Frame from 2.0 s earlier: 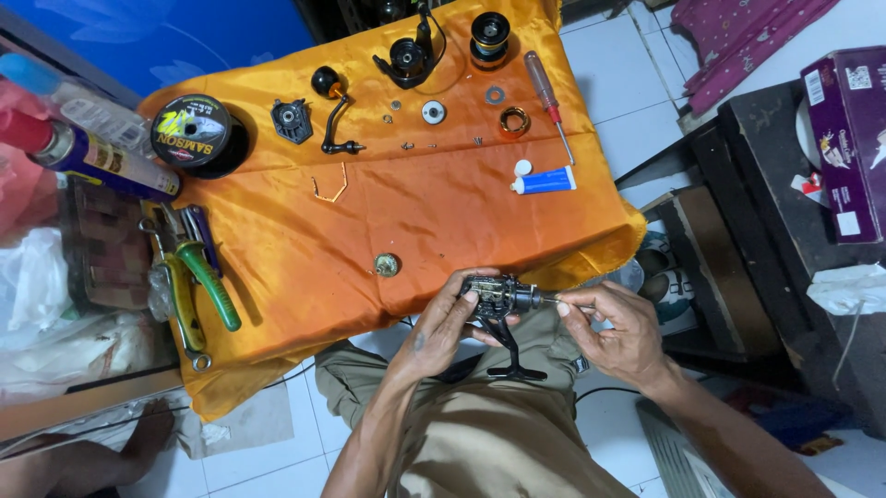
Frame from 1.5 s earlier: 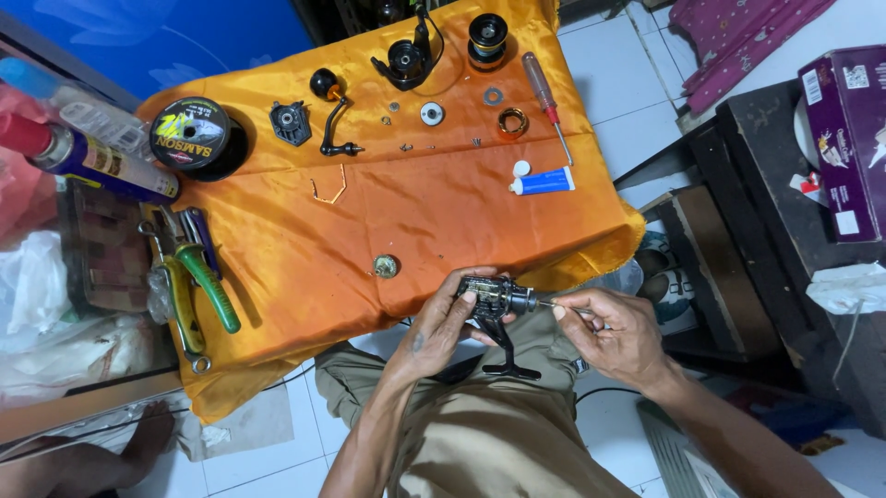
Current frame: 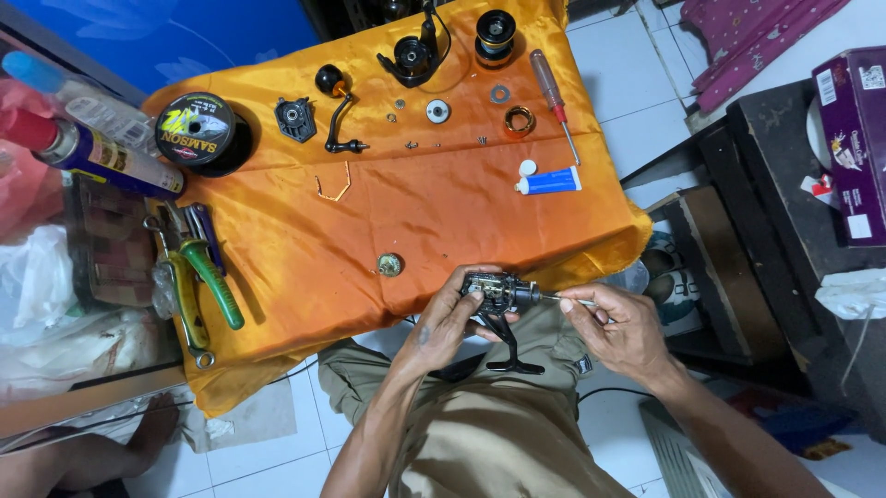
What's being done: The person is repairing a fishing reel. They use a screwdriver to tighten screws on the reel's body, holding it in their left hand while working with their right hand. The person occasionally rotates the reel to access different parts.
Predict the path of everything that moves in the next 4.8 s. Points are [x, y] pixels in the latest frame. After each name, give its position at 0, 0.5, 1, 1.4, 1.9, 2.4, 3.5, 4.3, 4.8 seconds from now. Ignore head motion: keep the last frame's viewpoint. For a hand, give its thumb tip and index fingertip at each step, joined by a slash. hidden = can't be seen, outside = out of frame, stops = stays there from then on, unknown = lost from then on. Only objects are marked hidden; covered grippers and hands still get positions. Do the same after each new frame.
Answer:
black fishing reel body: [498, 293] [501, 294] [496, 292] [493, 291] [494, 288] [495, 287] [484, 291] [418, 300] [409, 286]
thin metal shaft: [562, 297] [563, 299] [556, 293] [552, 290] [554, 287] [553, 287] [544, 287] [496, 271] [485, 256]
left hand: [478, 293]/[500, 265] [480, 292]/[501, 261] [476, 293]/[499, 256] [474, 292]/[497, 255] [473, 287]/[495, 253] [473, 284]/[494, 258] [461, 294]/[482, 254] [398, 307]/[418, 267] [389, 296]/[408, 258]
right hand: [564, 304]/[560, 300] [563, 306]/[560, 297] [562, 298]/[553, 291] [559, 298]/[550, 291] [557, 296]/[550, 289] [559, 294]/[553, 285] [547, 291]/[541, 281] [500, 284]/[495, 277] [485, 266]/[477, 257]

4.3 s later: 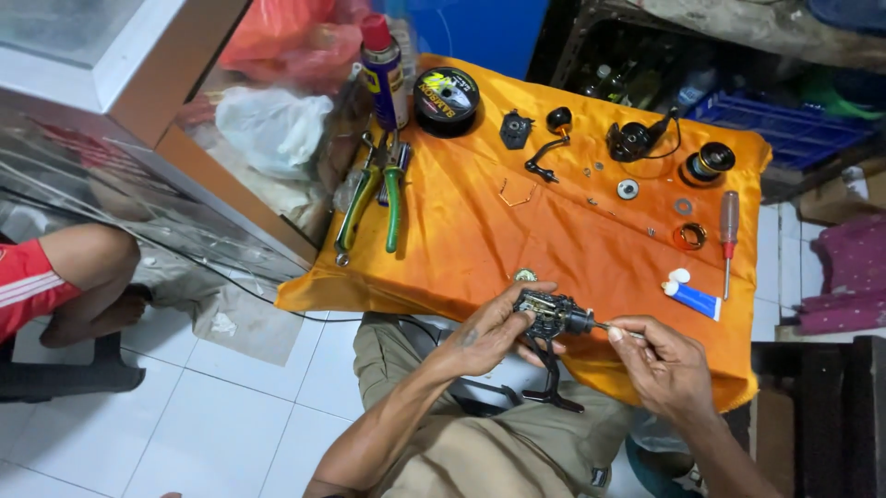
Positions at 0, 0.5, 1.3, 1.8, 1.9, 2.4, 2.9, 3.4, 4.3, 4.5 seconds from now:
black fishing reel body: [551, 314] [545, 300] [551, 298] [549, 297] [549, 296] [551, 299] [551, 300] [551, 301] stops
thin metal shaft: [612, 328] [609, 311] [609, 311] [608, 308] [608, 309] [610, 313] [611, 317] [609, 320] stops
left hand: [536, 310]/[560, 289] [530, 298]/[551, 278] [536, 298]/[556, 265] [532, 296]/[553, 266] [531, 296]/[553, 266] [534, 298]/[558, 265] [538, 297]/[557, 263] [536, 297]/[556, 264] [529, 302]/[556, 274] [531, 299]/[558, 272]
right hand: [611, 340]/[607, 332] [607, 319]/[600, 309] [610, 315]/[606, 309] [612, 312]/[611, 304] [612, 312]/[611, 304] [612, 315]/[607, 316] [612, 317]/[608, 320] [610, 320]/[605, 323] [603, 325]/[602, 324] [605, 326]/[603, 324]

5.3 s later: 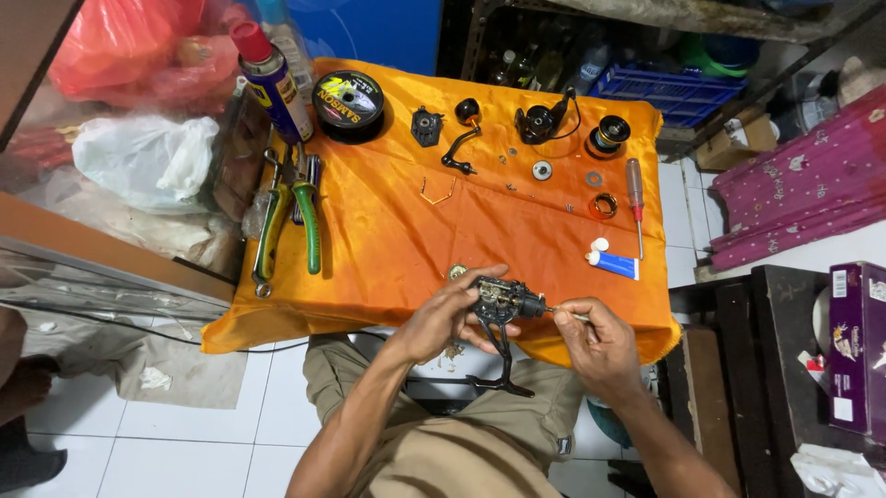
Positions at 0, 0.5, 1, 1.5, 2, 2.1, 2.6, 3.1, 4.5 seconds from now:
thin metal shaft: [562, 313] [556, 302] [553, 306] [550, 306] [549, 310] [550, 311] [546, 311] [540, 312] [545, 267]
left hand: [476, 292]/[507, 271] [477, 286]/[509, 281] [490, 287]/[502, 278] [497, 296]/[513, 286] [496, 297]/[514, 292] [495, 297]/[512, 292] [486, 292]/[503, 288] [492, 294]/[512, 286] [470, 274]/[494, 275]
right hand: [555, 313]/[550, 311] [548, 302]/[544, 303] [547, 310]/[544, 311] [546, 307]/[546, 321] [543, 309]/[539, 323] [544, 304]/[540, 320] [543, 314]/[532, 311] [538, 316]/[537, 319] [567, 255]/[558, 249]

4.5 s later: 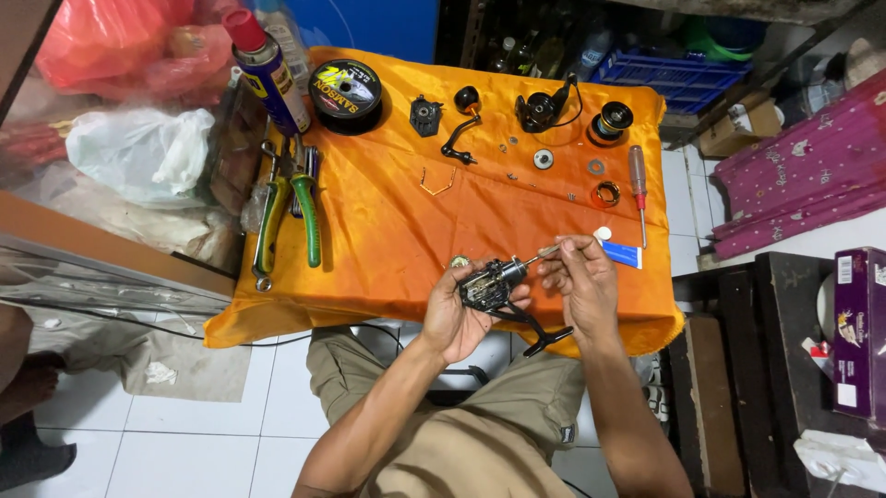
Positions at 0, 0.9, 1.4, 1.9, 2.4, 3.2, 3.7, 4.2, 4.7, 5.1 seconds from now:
thin metal shaft: [545, 255] [546, 265] [544, 261] [534, 268] [545, 291] [544, 287] [545, 294] [549, 299] [542, 299] [542, 297]
left hand: [469, 263]/[494, 264] [479, 273]/[510, 266] [474, 270]/[505, 261] [466, 268]/[503, 261] [460, 260]/[510, 267] [466, 276]/[495, 263] [467, 282]/[486, 266] [475, 281]/[493, 265] stops
right hand: [567, 242]/[558, 237] [569, 251]/[559, 252] [569, 252]/[557, 252] [558, 263]/[552, 258] [540, 293]/[539, 291] [543, 292]/[538, 294] [543, 297]/[537, 297] [550, 302]/[542, 305] [543, 301]/[536, 303] [539, 301]/[533, 300]

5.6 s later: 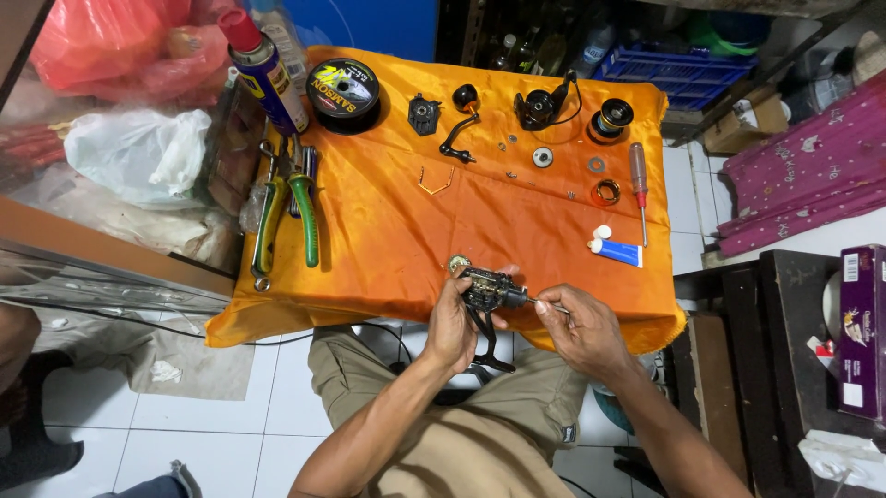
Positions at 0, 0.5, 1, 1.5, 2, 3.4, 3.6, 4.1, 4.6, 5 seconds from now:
left hand: [473, 279]/[486, 272] [474, 277]/[488, 271] [478, 275]/[491, 271] [485, 271]/[494, 272] [499, 277]/[499, 273] [475, 279]/[493, 274] stops
right hand: [541, 302]/[534, 306] [538, 305]/[535, 299] [537, 309]/[535, 304] [538, 305]/[533, 304] [538, 308]/[534, 308] [536, 310]/[531, 311] [536, 311]/[532, 312] [544, 314]/[544, 311] [545, 312]/[542, 323] [557, 315]/[545, 321]

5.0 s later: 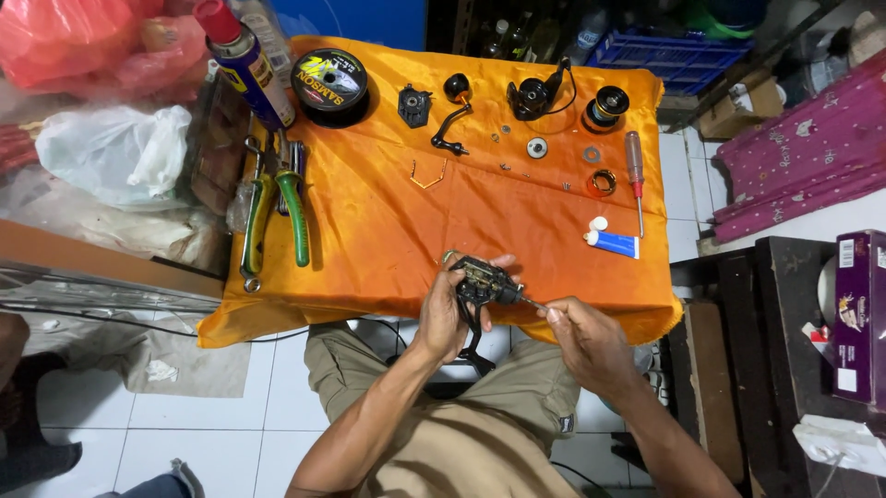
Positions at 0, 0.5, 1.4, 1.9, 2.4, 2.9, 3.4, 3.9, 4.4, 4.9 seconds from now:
black fishing reel body: [485, 284] [493, 289] [491, 286] [492, 289] [496, 292] [498, 297] [496, 299] [499, 298] [494, 288] [493, 287]
thin metal shaft: [536, 304] [540, 308] [536, 304] [538, 310] [543, 318] [547, 329] [542, 328] [543, 311] [550, 297] [552, 286]
left hand: [465, 272]/[482, 266] [477, 279]/[493, 273] [467, 273]/[489, 267] [470, 275]/[493, 267] [476, 278]/[491, 276] [478, 282]/[490, 280] [476, 284]/[491, 282] [471, 274]/[508, 278] [467, 277]/[494, 265] [469, 279]/[485, 270]
right hand: [553, 308]/[541, 314] [545, 310]/[537, 326] [543, 308]/[529, 317] [547, 315]/[540, 326] [547, 315]/[544, 336] [547, 324]/[543, 347] [539, 322]/[536, 342] [546, 315]/[542, 330] [534, 301]/[535, 295] [537, 287]/[540, 283]

